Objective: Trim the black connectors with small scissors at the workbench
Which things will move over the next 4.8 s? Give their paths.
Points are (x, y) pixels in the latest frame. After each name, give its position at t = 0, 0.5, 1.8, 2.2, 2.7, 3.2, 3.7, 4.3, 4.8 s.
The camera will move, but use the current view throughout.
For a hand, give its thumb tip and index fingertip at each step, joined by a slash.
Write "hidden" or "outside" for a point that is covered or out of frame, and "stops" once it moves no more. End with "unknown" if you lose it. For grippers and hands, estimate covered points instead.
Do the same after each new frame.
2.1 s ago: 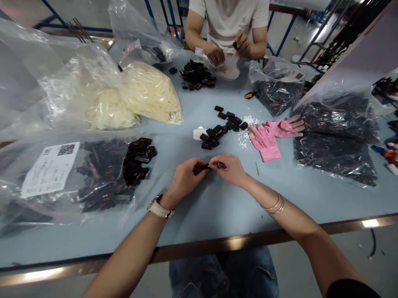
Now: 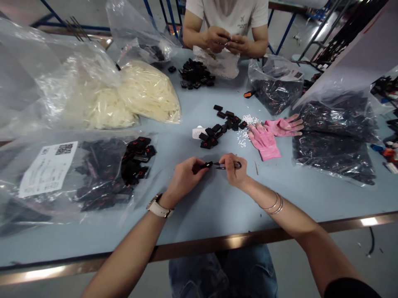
small scissors: (225, 166) (222, 166) (224, 166) (222, 166) (221, 163) (229, 157) (231, 160) (215, 156) (219, 157)
black connector: (203, 166) (203, 166) (203, 167) (203, 167) (202, 168) (193, 151) hidden hidden hidden
black connector: (206, 145) (206, 145) (206, 145) (206, 145) (206, 145) (206, 145) (206, 145) (206, 145) (203, 162)
left hand: (206, 169)/(204, 167) (206, 169)/(204, 168) (207, 169)/(203, 169) (207, 169)/(204, 169) (206, 170)/(204, 169) (194, 153)/(191, 159) (176, 145)/(180, 145) (202, 163)/(203, 155) (200, 163)/(202, 162)
right hand: (226, 159)/(218, 165) (217, 160)/(215, 166) (220, 158)/(217, 166) (218, 158)/(215, 167) (213, 157)/(214, 166) (231, 145)/(224, 157) (230, 149)/(226, 161) (209, 155)/(209, 142) (211, 156)/(211, 151)

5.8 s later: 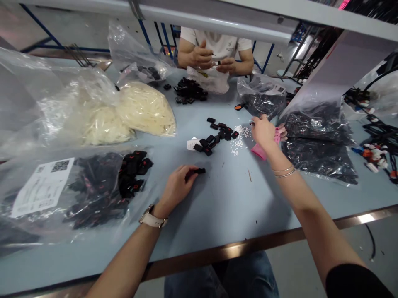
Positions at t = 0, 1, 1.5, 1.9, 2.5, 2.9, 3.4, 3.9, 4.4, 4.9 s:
small scissors: (252, 124) hidden hidden (241, 128) (237, 147) (222, 157) (233, 156) (228, 158) (220, 161) (214, 168)
pair of pink gloves: (269, 141) (323, 93) (313, 105) stops
right hand: (256, 125)/(252, 124) (324, 107)/(324, 102) (263, 126)/(252, 119) (244, 132)/(236, 129) (240, 146)/(234, 146) (226, 159)/(217, 159) (228, 159)/(229, 162) (227, 160)/(221, 161) (226, 160)/(223, 163) (208, 171)/(203, 172)

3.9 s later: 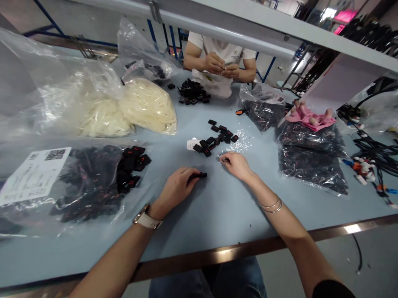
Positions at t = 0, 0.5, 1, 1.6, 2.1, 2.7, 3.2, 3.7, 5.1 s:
small scissors: (226, 161) (218, 163) (212, 170) (211, 169) (210, 171) (210, 172) (210, 176) (210, 175) (207, 181)
right hand: (225, 163)/(219, 164) (224, 163)/(221, 165) (206, 172)/(200, 173) (203, 171)/(199, 173) (202, 173)/(198, 175) (203, 174)/(198, 176) (208, 176)/(197, 177) (204, 175)/(198, 173) (204, 176)/(199, 175)

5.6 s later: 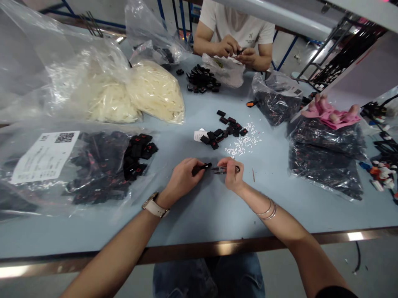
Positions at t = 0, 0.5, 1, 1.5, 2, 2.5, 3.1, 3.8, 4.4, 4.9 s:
small scissors: (225, 170) (222, 170) (221, 170) (220, 171) (217, 176) (222, 171) (221, 170) (224, 170) (227, 163) (225, 165)
left hand: (202, 169)/(203, 168) (202, 170)/(202, 170) (202, 170)/(202, 170) (201, 170)/(202, 170) (202, 170)/(202, 171) (202, 170)/(202, 170) (202, 170)/(202, 170) (202, 170)/(203, 170) (201, 163)/(199, 163) (196, 157)/(195, 162)
right hand: (229, 161)/(217, 168) (220, 161)/(216, 170) (217, 161)/(215, 171) (211, 162)/(213, 174) (205, 165)/(210, 176) (218, 163)/(216, 172) (216, 159)/(216, 171) (219, 160)/(216, 170) (229, 153)/(223, 162) (226, 157)/(220, 167)

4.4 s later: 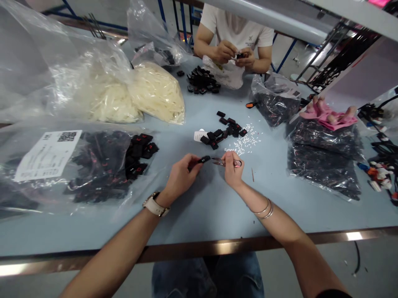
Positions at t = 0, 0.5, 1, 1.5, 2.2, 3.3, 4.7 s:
small scissors: (226, 163) (224, 165) (217, 152) (224, 153) (233, 153) (220, 157) (213, 165)
black connector: (214, 145) (214, 145) (215, 146) (205, 168) (202, 169) (202, 168) (199, 168)
left hand: (201, 163)/(199, 163) (195, 157)/(195, 162) (203, 170)/(203, 172) (204, 170)/(206, 167) stops
right hand: (229, 153)/(222, 162) (225, 156)/(219, 167) (213, 150)/(217, 147) unknown

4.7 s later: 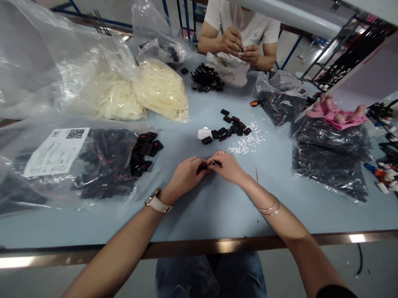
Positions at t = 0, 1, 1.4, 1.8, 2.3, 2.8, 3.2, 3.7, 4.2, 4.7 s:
small scissors: (216, 163) (229, 155) (224, 157) (216, 164) (215, 167) (213, 169) (225, 157) (222, 160) (221, 161) (219, 162)
right hand: (209, 166)/(205, 165) (225, 157)/(225, 161) (219, 160)/(218, 162) (215, 165)/(209, 166) (213, 167)/(207, 166) (213, 168)/(210, 170) (226, 143)/(215, 154) (221, 148)/(215, 161) (219, 150)/(215, 163) (213, 154)/(211, 163)

